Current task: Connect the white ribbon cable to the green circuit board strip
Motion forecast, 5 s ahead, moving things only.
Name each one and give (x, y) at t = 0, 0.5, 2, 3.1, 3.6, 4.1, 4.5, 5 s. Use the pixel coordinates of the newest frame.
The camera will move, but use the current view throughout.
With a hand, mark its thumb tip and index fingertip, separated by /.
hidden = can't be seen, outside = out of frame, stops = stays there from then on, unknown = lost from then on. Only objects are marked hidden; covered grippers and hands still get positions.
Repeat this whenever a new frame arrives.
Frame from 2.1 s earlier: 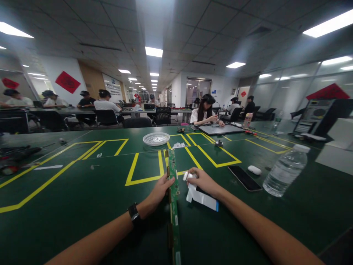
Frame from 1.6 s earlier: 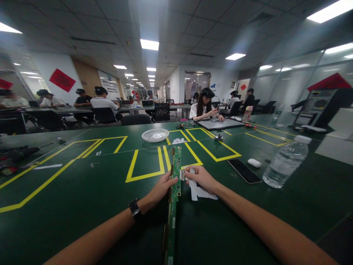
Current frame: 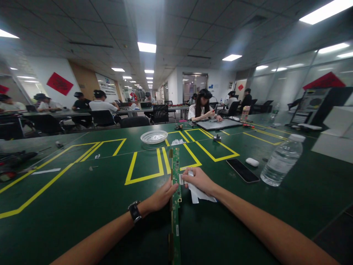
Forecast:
green circuit board strip: (175, 199) (181, 193) (187, 156) (180, 172) (176, 175) (170, 187) (169, 187) (169, 192)
white ribbon cable: (199, 193) (203, 186) (203, 174) (213, 175) (213, 175) (211, 177) (210, 178) (198, 193)
left hand: (179, 184)/(185, 175) (174, 173)/(178, 172) (171, 173)/(173, 172) (175, 176)/(178, 174) (175, 175)/(177, 171) (168, 170)/(166, 164) (166, 170)/(167, 165) (173, 172)/(176, 172)
right hand: (182, 177)/(183, 179) (187, 169)/(188, 171) (202, 165)/(197, 157) (191, 181)/(179, 169) (185, 179)/(172, 172) (197, 164)/(195, 158) (205, 166)/(207, 165) (182, 178)/(183, 177)

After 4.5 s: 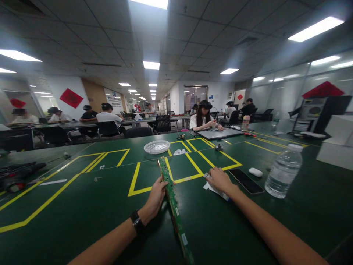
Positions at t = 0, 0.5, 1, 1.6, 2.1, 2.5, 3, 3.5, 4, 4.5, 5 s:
green circuit board strip: (172, 199) (171, 205) (171, 205) (173, 207) (173, 206) (174, 206) (191, 184) (197, 178) (198, 178) (195, 177) (195, 177)
white ribbon cable: (213, 189) (201, 205) (199, 210) (201, 212) (200, 208) (200, 209) (215, 187) (212, 184) (217, 185) stops
left hand: (169, 182)/(170, 176) (176, 183)/(179, 183) (175, 183)/(180, 183) (177, 187)/(182, 187) (177, 186)/(181, 186) (178, 186)/(182, 186) (159, 177)/(162, 175) (162, 178)/(164, 177) (164, 178)/(167, 179) stops
right hand: (208, 177)/(210, 175) (185, 189)/(185, 188) (182, 190)/(183, 192) (182, 193)/(184, 195) (181, 191)/(183, 192) (181, 191)/(183, 193) (206, 170)/(206, 174) (212, 174)/(211, 173) (211, 175)/(209, 171) stops

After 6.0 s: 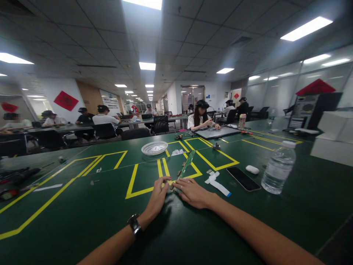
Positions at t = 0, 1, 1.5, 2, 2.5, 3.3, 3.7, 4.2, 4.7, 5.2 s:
green circuit board strip: (185, 166) (182, 206) (181, 201) (166, 201) (168, 208) (170, 211) (171, 212) (169, 214) (180, 203) (187, 188)
white ribbon cable: (217, 184) (217, 184) (217, 184) (215, 185) (201, 196) (194, 213) (197, 214) (195, 216) (204, 194) (213, 190)
left hand: (167, 183)/(171, 180) (168, 184)/(169, 182) (166, 181)/(164, 176) (165, 179)/(156, 172) (171, 182)/(174, 181) (173, 185)/(174, 182) (173, 186)/(175, 181) (173, 187)/(174, 181) (157, 179)/(157, 176) (157, 179)/(155, 175)
right hand: (182, 194)/(173, 185) (176, 202)/(173, 187) (173, 206)/(163, 194) (210, 172)/(215, 170) (189, 184)/(188, 179) (178, 198)/(180, 195) (178, 200)/(180, 197) (177, 202)/(181, 197) (190, 181)/(192, 180) (206, 175)/(203, 174)

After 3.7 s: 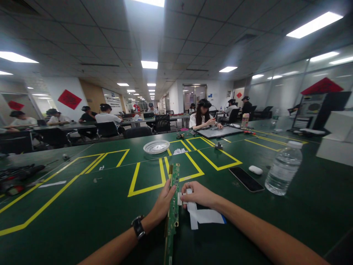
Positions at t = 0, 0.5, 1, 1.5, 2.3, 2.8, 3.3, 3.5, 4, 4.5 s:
green circuit board strip: (173, 211) (171, 213) (182, 202) (189, 187) (182, 160) (181, 161) (184, 174) (184, 173) (186, 205) (190, 198)
white ribbon cable: (201, 215) (200, 217) (208, 194) (216, 190) (214, 186) stops
left hand: (175, 185)/(177, 179) (175, 186)/(176, 180) (159, 177)/(158, 174) (159, 177)/(157, 174) (166, 182)/(167, 178) (168, 182)/(171, 178) (167, 182)/(170, 179) (169, 183)/(171, 180) (174, 189)/(176, 184) (174, 188)/(177, 183)
right hand: (180, 199)/(182, 196) (179, 201)/(183, 196) (191, 180)/(193, 179) (208, 174)/(205, 173) (206, 174)/(200, 167) (183, 189)/(178, 181) (183, 187)/(182, 182) (181, 189)/(179, 179) (180, 192)/(181, 184) (186, 195)/(179, 182)

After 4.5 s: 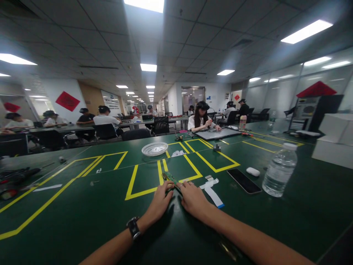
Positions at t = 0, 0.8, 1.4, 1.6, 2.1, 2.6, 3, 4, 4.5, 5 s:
green circuit board strip: (188, 200) (181, 202) (175, 206) (174, 212) (173, 212) (173, 211) (173, 211) (172, 208) (190, 190) (187, 188)
white ribbon cable: (211, 191) (211, 194) (203, 197) (200, 203) (197, 211) (197, 211) (197, 212) (197, 208) (212, 190) (206, 189)
left hand: (172, 191)/(175, 185) (164, 181)/(152, 172) (170, 184)/(168, 183) (173, 187)/(174, 187) (172, 186)/(174, 184) (172, 185)/(174, 184) (172, 185)/(174, 184) (170, 184)/(172, 180) (159, 180)/(161, 178) (159, 181)/(162, 179)
right hand: (184, 198)/(177, 185) (199, 173)/(202, 171) (189, 184)/(189, 181) (183, 189)/(184, 192) (179, 195)/(181, 200) (179, 193)/(180, 199) (179, 194)/(179, 200) (179, 189)/(179, 193) (207, 175)/(207, 175) (204, 177)/(198, 174)

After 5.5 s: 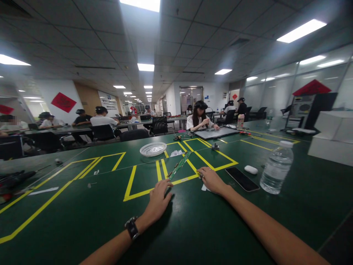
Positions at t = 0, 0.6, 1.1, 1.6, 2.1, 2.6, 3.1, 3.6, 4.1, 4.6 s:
green circuit board strip: (178, 167) (178, 199) (170, 202) (169, 200) (175, 200) (172, 204) (171, 204) (170, 205) stops
white ribbon cable: (205, 188) (203, 187) (203, 191) (197, 198) (197, 200) (195, 206) (199, 208) (197, 210) stops
left hand: (170, 193)/(173, 187) (171, 189)/(174, 184) (177, 200)/(176, 198) (174, 193)/(172, 184) (179, 193)/(178, 182) (173, 186)/(176, 189) (172, 186)/(175, 187) (175, 187)/(177, 189) (175, 187)/(176, 188) (174, 189)/(176, 186)
right hand: (203, 176)/(197, 172) (201, 175)/(199, 172) (199, 179)/(198, 177) (186, 187)/(183, 182) (183, 185)/(185, 188) (179, 193)/(183, 197) (182, 194)/(184, 196) (179, 192)/(182, 196) (178, 192)/(183, 197) (179, 194)/(184, 199)

